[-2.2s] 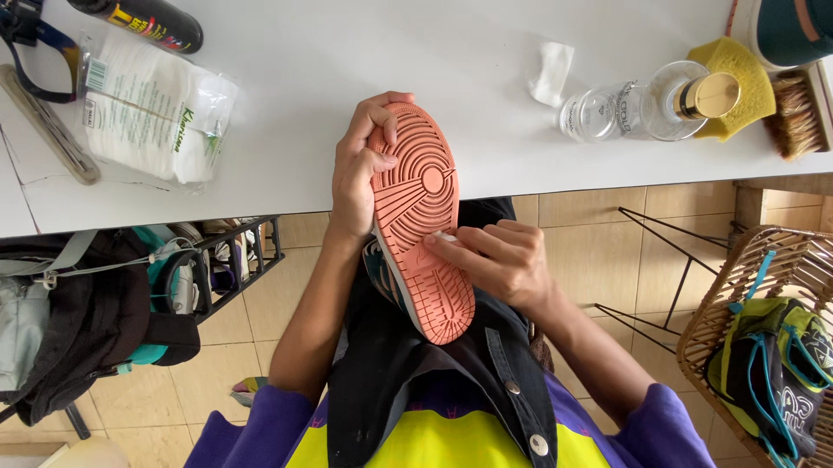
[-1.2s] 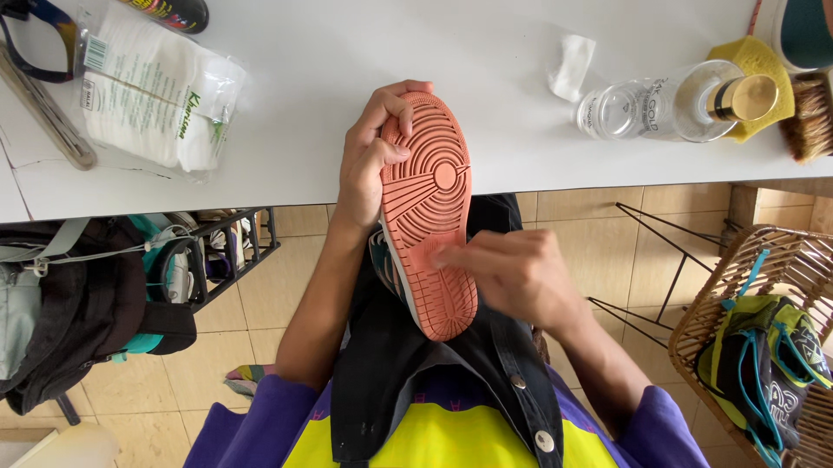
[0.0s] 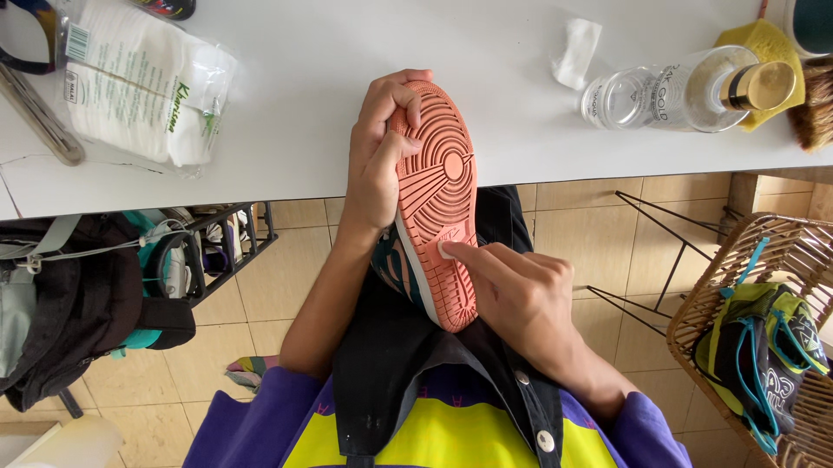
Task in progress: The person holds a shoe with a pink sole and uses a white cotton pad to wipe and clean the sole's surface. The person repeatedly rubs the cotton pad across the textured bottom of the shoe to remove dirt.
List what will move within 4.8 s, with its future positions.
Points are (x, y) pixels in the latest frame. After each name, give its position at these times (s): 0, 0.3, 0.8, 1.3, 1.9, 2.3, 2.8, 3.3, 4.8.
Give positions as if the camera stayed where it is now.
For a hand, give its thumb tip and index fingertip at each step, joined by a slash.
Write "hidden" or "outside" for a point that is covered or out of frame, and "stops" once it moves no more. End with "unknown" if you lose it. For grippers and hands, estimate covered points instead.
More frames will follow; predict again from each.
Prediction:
small white cotton pad: (445, 250) (447, 254) (444, 259) (471, 238) (460, 238) (465, 233) (455, 244) stops
right hand: (469, 249)/(445, 249) (492, 259)/(448, 249) (472, 260)/(446, 255) (494, 243)/(475, 236) (490, 233)/(463, 236) (493, 222)/(466, 231) (485, 242)/(457, 239) (479, 247)/(460, 246) (479, 247)/(463, 242)

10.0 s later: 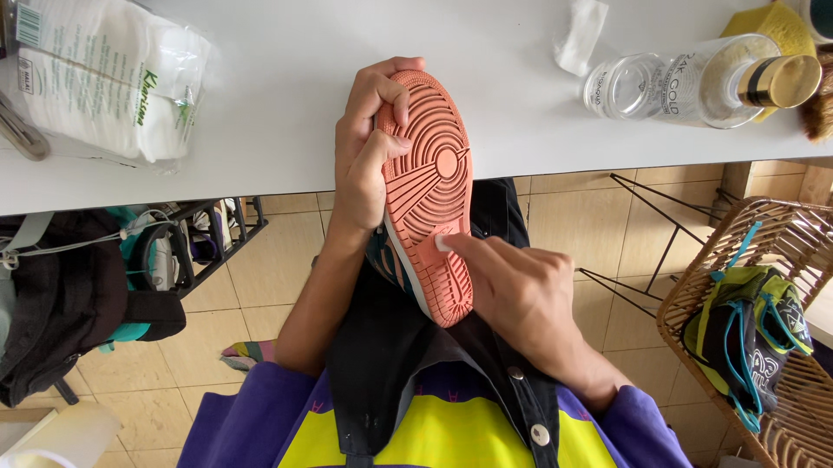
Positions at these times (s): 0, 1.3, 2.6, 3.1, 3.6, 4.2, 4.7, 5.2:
sneaker with pink sole: (428, 198) (429, 198) (429, 199) (428, 199) (416, 206) (418, 219) stops
small white cotton pad: (442, 242) (444, 238) (444, 245) (442, 250) (471, 190) (448, 204) (456, 217) (437, 194)
left hand: (398, 141)/(401, 127) (397, 140)/(400, 129) (397, 144)/(400, 130) (396, 144)/(400, 131) (384, 156)/(432, 99) (450, 232)/(434, 211) (454, 225)/(441, 213) (448, 217)/(441, 189)
right hand: (460, 246)/(446, 245) (465, 239)/(448, 236) (468, 244)/(442, 236) (463, 256)/(435, 250) (475, 190)/(464, 180) (451, 203)/(448, 180) (451, 217)/(457, 207) (450, 218)/(444, 209)

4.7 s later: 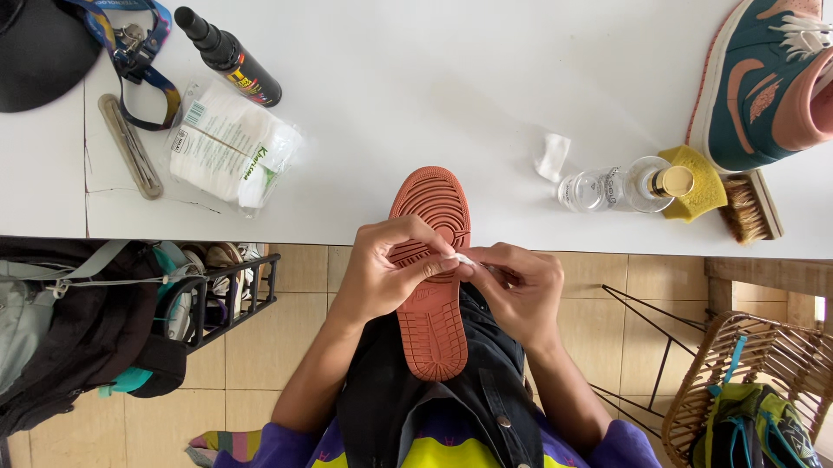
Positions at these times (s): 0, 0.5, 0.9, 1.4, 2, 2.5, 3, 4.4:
small white cotton pad: (463, 259) (451, 237) (441, 243) (442, 262) (450, 265) (451, 262) (448, 266) (460, 254)
left hand: (462, 261)/(453, 250) (458, 253)/(454, 236) (435, 249)/(437, 235) (443, 278)/(436, 256) (446, 268)/(443, 258) (444, 264)/(441, 254) (440, 262)/(439, 252) (457, 264)/(447, 254)
right hand: (459, 262)/(464, 254) (459, 258)/(456, 246) (466, 248)/(454, 252) (445, 275)/(443, 265) (451, 261)/(454, 258) (454, 253)/(450, 257) (453, 253)/(440, 258) (460, 267)/(485, 230)

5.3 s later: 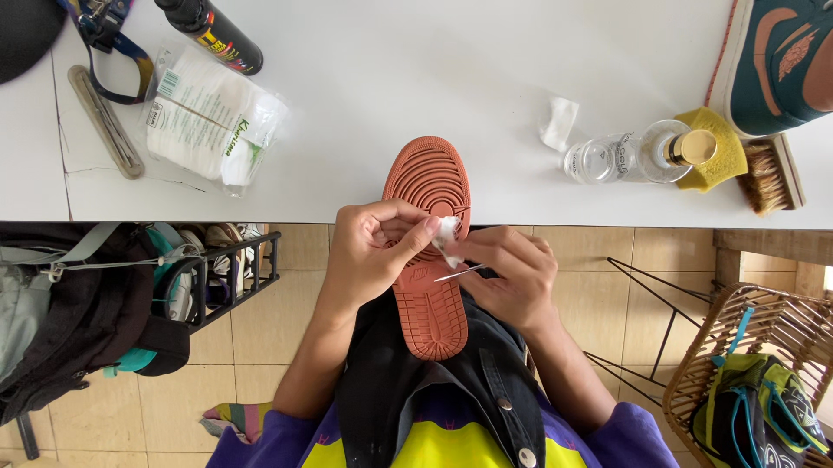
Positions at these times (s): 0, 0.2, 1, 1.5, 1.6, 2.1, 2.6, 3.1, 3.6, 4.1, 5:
small white cotton pad: (446, 237) (450, 244) (462, 237) (460, 237) (456, 247) (457, 243) (458, 245) (450, 251) (436, 250) (418, 270) (430, 260)
thin metal pick: (458, 273) (462, 274) (482, 243) (493, 225) (491, 232) (483, 269) (475, 267) (467, 266) hidden hidden hidden
left hand: (438, 225)/(441, 225) (446, 228)/(450, 209) (454, 241)/(455, 245) (459, 249)/(456, 236) (466, 276)/(457, 214) (445, 240)/(454, 227) (455, 250)/(455, 229) (450, 261)/(450, 244) (427, 254)/(437, 246) (430, 270)/(421, 256) (429, 174)/(443, 141)
right hand: (451, 249)/(451, 253) (451, 257)/(451, 258) (479, 235)/(481, 225) (469, 232)/(466, 229) (463, 233)/(459, 232) (460, 250)/(463, 254) (449, 256)/(457, 236) (440, 280)/(450, 255) (457, 242)/(447, 251) (440, 255)/(416, 260) (448, 259)/(426, 258)

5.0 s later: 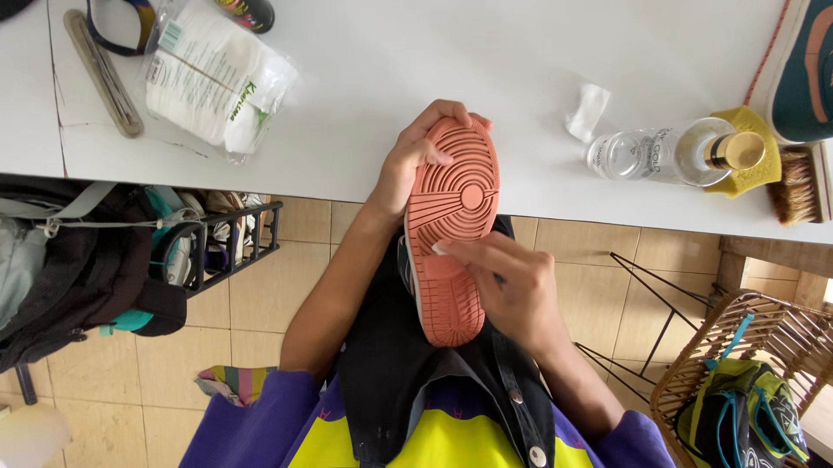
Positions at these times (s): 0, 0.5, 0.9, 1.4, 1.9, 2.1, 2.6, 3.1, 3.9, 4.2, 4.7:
sneaker with pink sole: (449, 230) (454, 231) (462, 225) stops
small white cotton pad: (440, 248) (440, 257) (454, 251) (502, 235) (489, 241) (489, 241) (479, 222) (468, 228) (445, 254) (449, 251) (473, 241)
left hand: (445, 156)/(463, 121) (453, 152)/(469, 121) (460, 151)/(473, 125) (485, 247)/(491, 193) (489, 258)/(481, 230) (482, 238)/(476, 229) (481, 246)/(481, 220) (453, 234)/(466, 220) (448, 151)/(456, 87) (462, 155)/(477, 137) (456, 156)/(464, 141)
right hand: (459, 248)/(436, 246) (472, 263)/(450, 263) (496, 268)/(452, 251) (509, 238)/(507, 232) (493, 241)/(489, 225) (484, 244)/(489, 232) (475, 237)/(478, 230) (491, 223)/(479, 229) (465, 255)/(450, 259) (489, 259)/(454, 255) (492, 244)/(474, 244)

